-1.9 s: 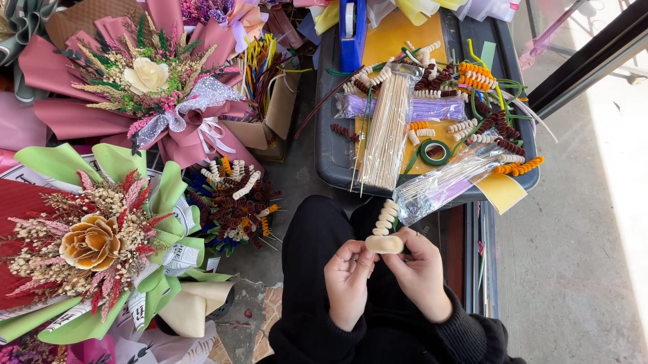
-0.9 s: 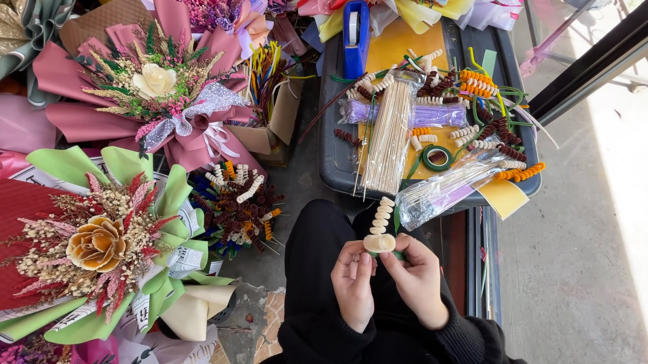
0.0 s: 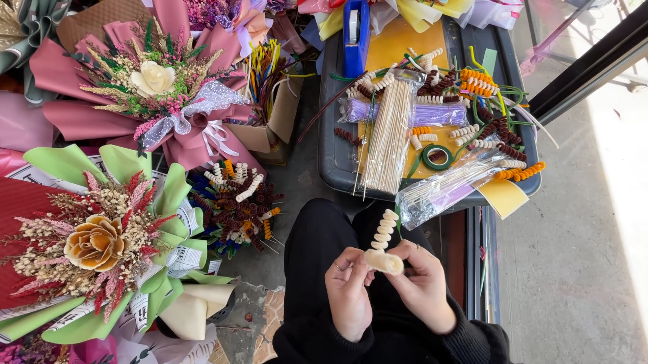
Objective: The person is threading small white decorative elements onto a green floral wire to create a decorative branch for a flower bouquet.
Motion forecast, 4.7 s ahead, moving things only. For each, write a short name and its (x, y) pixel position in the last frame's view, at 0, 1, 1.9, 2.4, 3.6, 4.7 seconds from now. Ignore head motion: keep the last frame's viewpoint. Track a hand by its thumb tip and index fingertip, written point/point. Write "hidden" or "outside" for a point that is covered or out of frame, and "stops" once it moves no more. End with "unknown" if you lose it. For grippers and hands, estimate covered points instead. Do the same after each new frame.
cream pipe-cleaner spiral sprig on a stick: (379, 255) (382, 249) (375, 258) (376, 244) (362, 255) (359, 259)
left hand: (365, 256)/(372, 263) (377, 258)/(378, 257) (373, 261)/(380, 271) (370, 254)/(370, 245) (362, 262)/(355, 249) (363, 263)/(360, 257)
right hand: (382, 264)/(383, 266) (384, 256)/(391, 263) (375, 255)/(364, 259) (377, 248)/(373, 248) (372, 255)/(370, 255) (364, 264)/(364, 266)

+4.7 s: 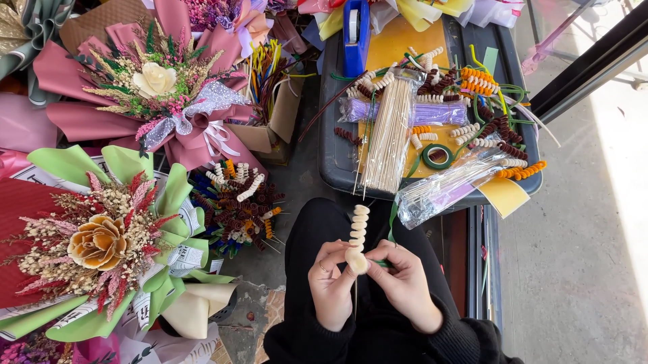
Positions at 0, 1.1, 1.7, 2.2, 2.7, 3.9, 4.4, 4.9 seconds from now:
cream pipe-cleaner spiral sprig on a stick: (356, 258) (367, 253) (362, 278) (367, 260) (358, 253) (367, 265) (370, 245) (368, 272)
left hand: (361, 262)/(357, 256) (370, 268)/(362, 256) (361, 286)/(353, 281) (363, 277)/(362, 243) (361, 255)/(363, 255) (368, 266)/(371, 264) (376, 255)/(370, 253) (374, 270)/(375, 283)
right hand: (362, 263)/(361, 265) (370, 263)/(364, 257) (364, 281)/(360, 278) (367, 268)/(361, 264) (366, 265)/(361, 257) (367, 274)/(366, 274) (369, 262)/(367, 262) (367, 280)/(363, 271)

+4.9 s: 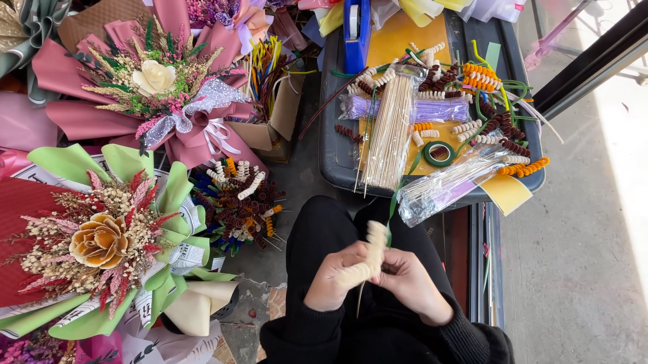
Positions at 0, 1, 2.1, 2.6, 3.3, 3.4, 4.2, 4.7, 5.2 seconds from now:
cream pipe-cleaner spiral sprig on a stick: (369, 269) (365, 252) (364, 253) (363, 256) (362, 249) (358, 253) (354, 243) (348, 232) (332, 242)
left hand: (374, 267)/(375, 281) (369, 264)/(364, 255) (370, 272)/(362, 270) (368, 269)/(371, 272) (365, 264)/(364, 261) (365, 267)/(365, 265) (370, 265)/(374, 261) (358, 253)/(359, 242) (341, 252)/(353, 261)
right hand: (368, 277)/(364, 269) (362, 267)/(353, 261) (363, 278)/(375, 282) (361, 283)/(365, 288) (361, 276)/(355, 270) (360, 281)/(362, 281) (359, 281)/(368, 280) (363, 270)/(368, 274) (361, 279)/(364, 280)

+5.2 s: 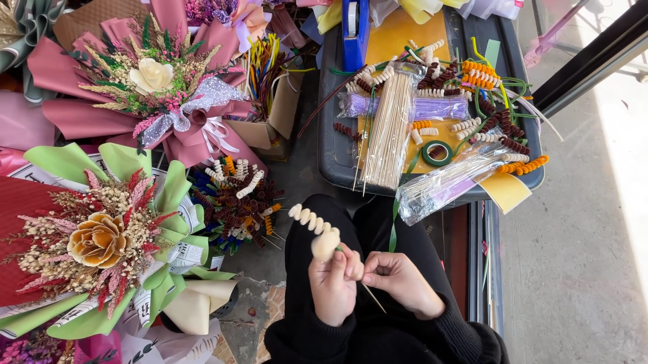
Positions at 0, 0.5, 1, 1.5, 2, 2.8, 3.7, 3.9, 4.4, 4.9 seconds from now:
cream pipe-cleaner spiral sprig on a stick: (331, 242) (358, 258) (356, 237) (352, 231) (342, 222) (354, 202) (357, 197) (369, 181) (346, 187) (322, 183)
left hand: (340, 251)/(352, 261) (367, 271)/(374, 279) (377, 257)/(379, 254) (369, 253)/(378, 233) (364, 248)/(366, 243) (367, 247)/(376, 243) (371, 251)/(379, 253) (369, 247)/(378, 230) (360, 239)/(365, 259) (348, 232)/(358, 237)
right hand: (360, 278)/(363, 279) (375, 299)/(369, 294) (369, 273)/(379, 274) (369, 268)/(369, 267) (366, 264)/(367, 261) (364, 275)/(366, 275) (367, 280)/(376, 280) (364, 265)/(370, 264) (366, 284)/(368, 282) (356, 273)/(364, 277)

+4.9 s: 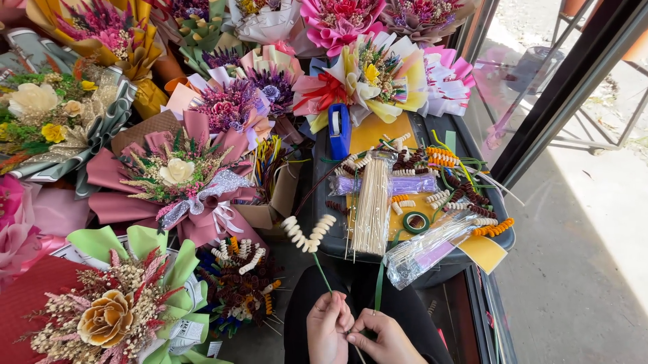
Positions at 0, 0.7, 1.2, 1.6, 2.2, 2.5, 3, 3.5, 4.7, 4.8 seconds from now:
cream pipe-cleaner spiral sprig on a stick: (312, 251) (315, 253) (304, 259) (322, 280) (305, 284) (301, 286) (288, 276) (293, 295) (297, 253) (296, 253)
left hand: (336, 293)/(345, 298) (337, 293)/(349, 299) (326, 292)/(340, 296) (333, 300)/(341, 297) (321, 300)/(333, 301) (318, 301)/(330, 305) (314, 297)/(330, 295) (313, 314)/(329, 336) (320, 295)/(332, 302) (319, 296)/(331, 303)
right hand: (347, 336)/(354, 339) (357, 329)/(356, 334) (346, 326)/(346, 328) (340, 319)/(339, 326) (339, 321)/(339, 326) (335, 319)/(333, 323) (346, 326)/(342, 322) (346, 334)/(346, 337) (345, 325)/(345, 329) (345, 329)/(347, 330)

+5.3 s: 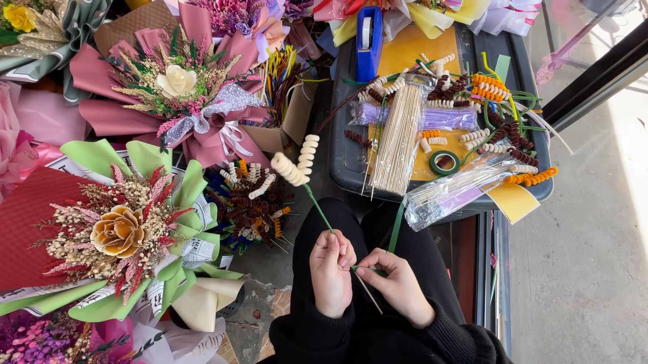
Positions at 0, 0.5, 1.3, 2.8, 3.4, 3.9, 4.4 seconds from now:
cream pipe-cleaner spiral sprig on a stick: (305, 184) (321, 192) (311, 202) (307, 200) (307, 200) (313, 198) (264, 218)
left hand: (333, 233)/(342, 248) (342, 242)/(347, 260) (354, 235)/(365, 250) (357, 240)/(366, 249) (357, 238)/(368, 248) (322, 225)/(323, 191) (270, 220)/(269, 213)
right hand: (358, 270)/(358, 271) (358, 272)/(359, 276) (374, 258)/(374, 262) (384, 265)/(374, 263) (386, 263)/(376, 251) (390, 256)/(377, 246) (397, 253)/(394, 250)

